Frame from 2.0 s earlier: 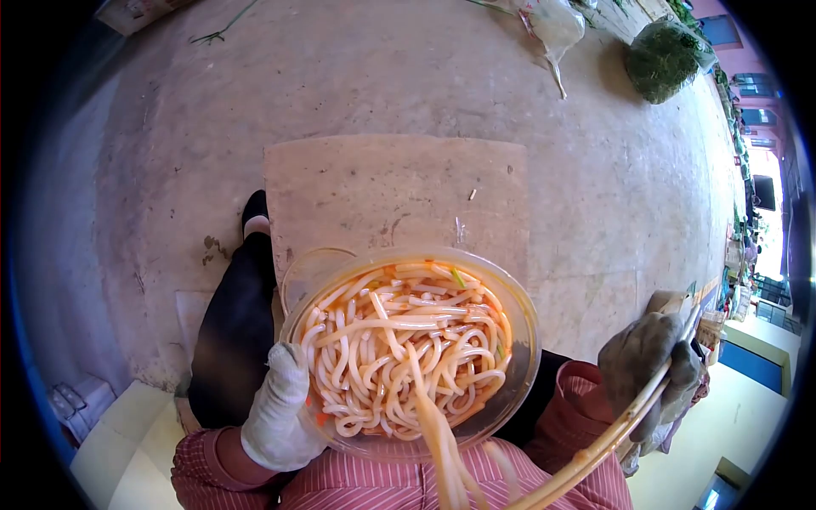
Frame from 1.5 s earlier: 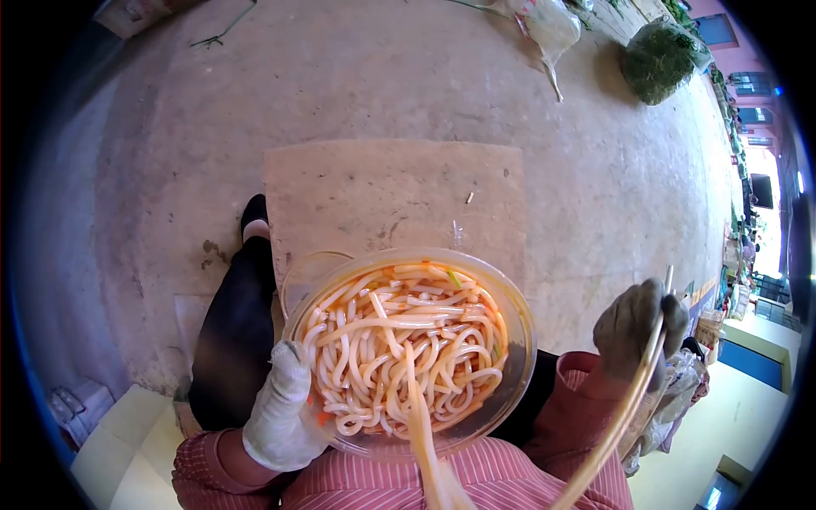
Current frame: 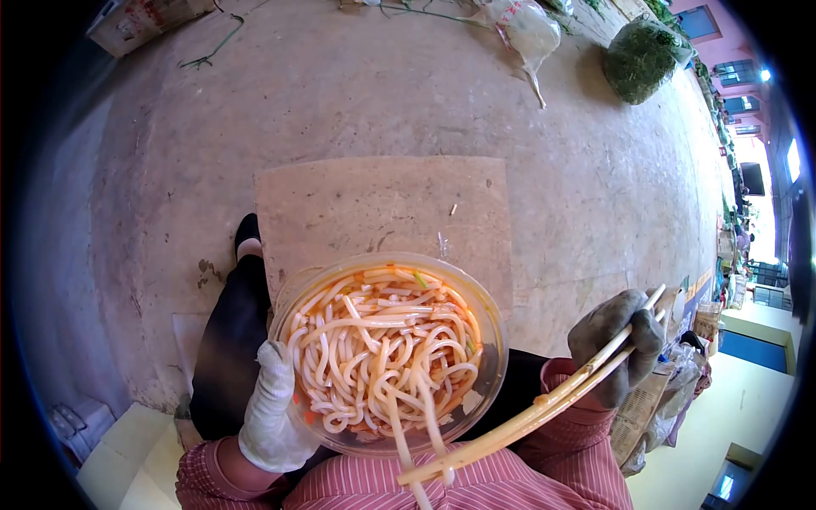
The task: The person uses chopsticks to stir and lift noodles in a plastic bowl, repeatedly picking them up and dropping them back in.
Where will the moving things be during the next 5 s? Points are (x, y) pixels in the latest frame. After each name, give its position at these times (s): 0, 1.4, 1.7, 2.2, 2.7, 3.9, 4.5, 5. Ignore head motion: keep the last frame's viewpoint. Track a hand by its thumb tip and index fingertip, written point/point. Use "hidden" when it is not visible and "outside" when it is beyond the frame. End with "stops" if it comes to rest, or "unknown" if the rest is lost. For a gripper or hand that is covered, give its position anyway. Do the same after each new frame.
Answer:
clear plastic bowl of noodles: hidden (385, 324) (388, 323) (391, 326) (394, 328) (388, 332) (377, 353) (385, 371)
pair of wooden chopsticks: (561, 398) (510, 449) (531, 415) (592, 381) (565, 399) (530, 316) (526, 336) (576, 410)
right hand: (635, 331)/(633, 309) (517, 460)/(506, 435) (523, 430)/(530, 407) (614, 384)/(594, 383) (596, 396)/(577, 391) (589, 289)/(552, 303) (569, 315)/(564, 290) (614, 375)/(598, 359)

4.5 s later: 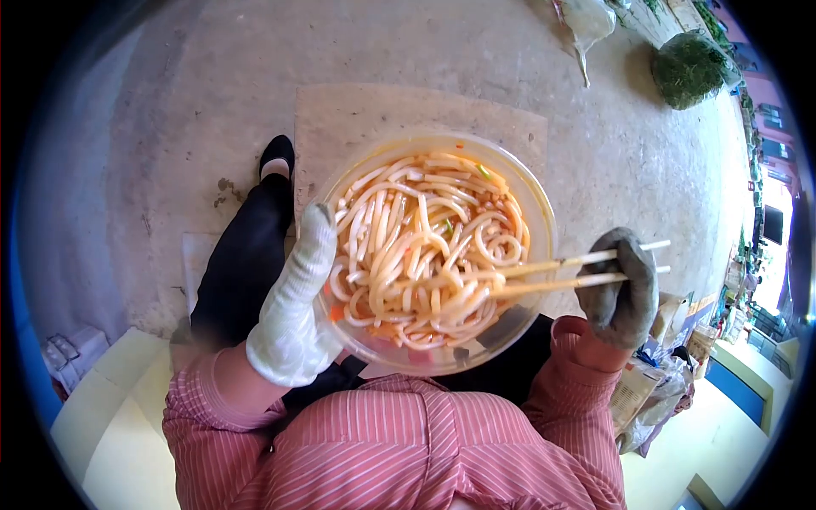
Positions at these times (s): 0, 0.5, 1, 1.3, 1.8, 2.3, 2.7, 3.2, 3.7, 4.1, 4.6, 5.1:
clear plastic bowl of noodles: (433, 251) (429, 281) (434, 274) (465, 279) hidden hidden hidden hidden hidden hidden (474, 280) (474, 264)
pair of wooden chopsticks: (567, 273) (610, 354) (638, 356) (614, 356) (653, 354) (663, 354) (656, 347) (646, 335) (631, 321) (632, 314) (582, 311) (567, 304)
left hand: (307, 203)/(391, 188) (296, 259)/(360, 252) (255, 257)/(365, 246) (289, 248)/(401, 239) unknown
right hand: (612, 258)/(608, 235) (649, 325)/(635, 306) (669, 295)/(649, 311) (666, 303)/(674, 270) (702, 321)/(708, 295) (710, 316)/(687, 315) (704, 313)/(690, 304) (698, 307)/(682, 303) (688, 294)/(671, 286) (691, 295)/(677, 283) (671, 301)/(654, 289) (653, 316)/(621, 292)

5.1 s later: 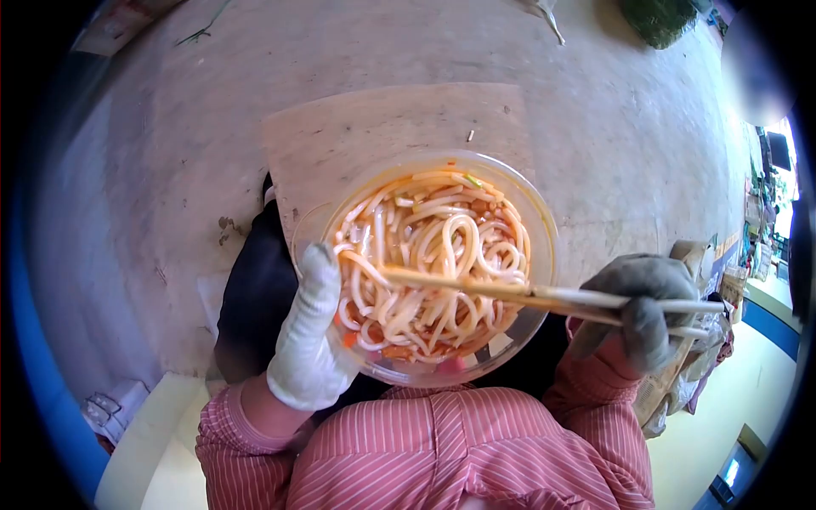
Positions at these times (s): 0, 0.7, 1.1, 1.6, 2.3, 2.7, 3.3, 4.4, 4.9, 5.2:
clear plastic bowl of noodles: (433, 268) (411, 245) (405, 251) (401, 256) (407, 268) (415, 281) (412, 278) (412, 277) (411, 274) (410, 271)
pair of wooden chopsticks: (542, 297) (584, 300) (549, 268) (548, 228) (602, 367) (664, 371) (613, 340) (653, 354) (636, 337) (577, 304)
left hand: (301, 247)/(378, 219) (276, 228)/(351, 187) (280, 232)/(356, 190) (275, 235)/(361, 195) (264, 262)/(366, 225) (254, 279)/(350, 253) (262, 277)/(353, 251) (252, 280)/(346, 252) (263, 277)/(346, 249) (268, 269)/(359, 244)
right hand: (651, 298)/(610, 272) (686, 325)/(655, 287) (627, 283)/(642, 250) (644, 195)/(607, 210) (651, 287)/(647, 271) (677, 324)/(658, 330) (673, 234)/(654, 229) (686, 270)/(661, 303) (663, 238)/(649, 247) (665, 249)/(673, 215)

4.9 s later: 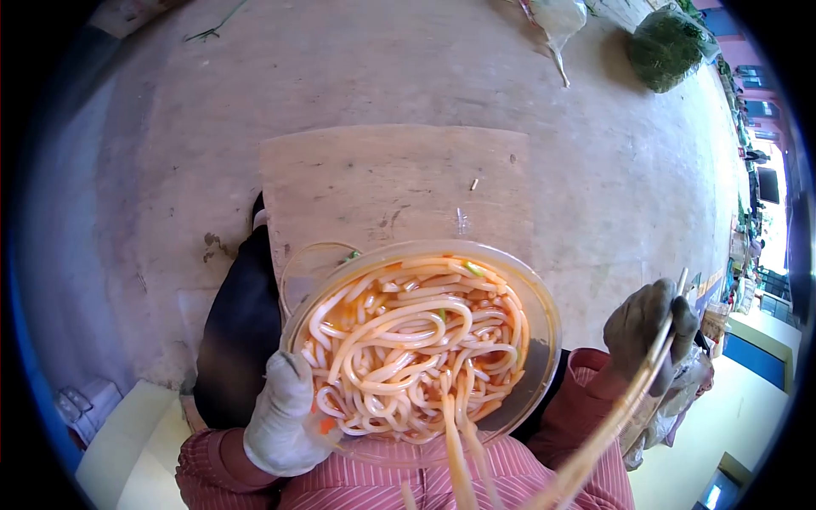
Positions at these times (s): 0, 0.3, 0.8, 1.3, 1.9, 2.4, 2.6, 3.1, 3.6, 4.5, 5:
pair of wooden chopsticks: (625, 405) (576, 380) (571, 414) (588, 417) (639, 424) (594, 301) (588, 317) (549, 405) (528, 425) (542, 397) (583, 426)
left hand: (269, 359)/(348, 312) (277, 356)/(362, 310) (262, 356)/(352, 305) (261, 352)/(349, 303) (265, 352)/(355, 299) (270, 331)/(357, 282) (277, 326)/(363, 276) (269, 322)/(359, 276) unknown
right hand: (661, 316)/(646, 322) (663, 332)/(676, 302) (673, 313)/(642, 321) (671, 320)/(642, 335) (689, 327)/(656, 363) (675, 341)/(702, 308) (682, 349)/(647, 317) (632, 415)/(598, 390) (565, 443)/(546, 407) (573, 411)/(562, 383) (645, 428)/(622, 402)

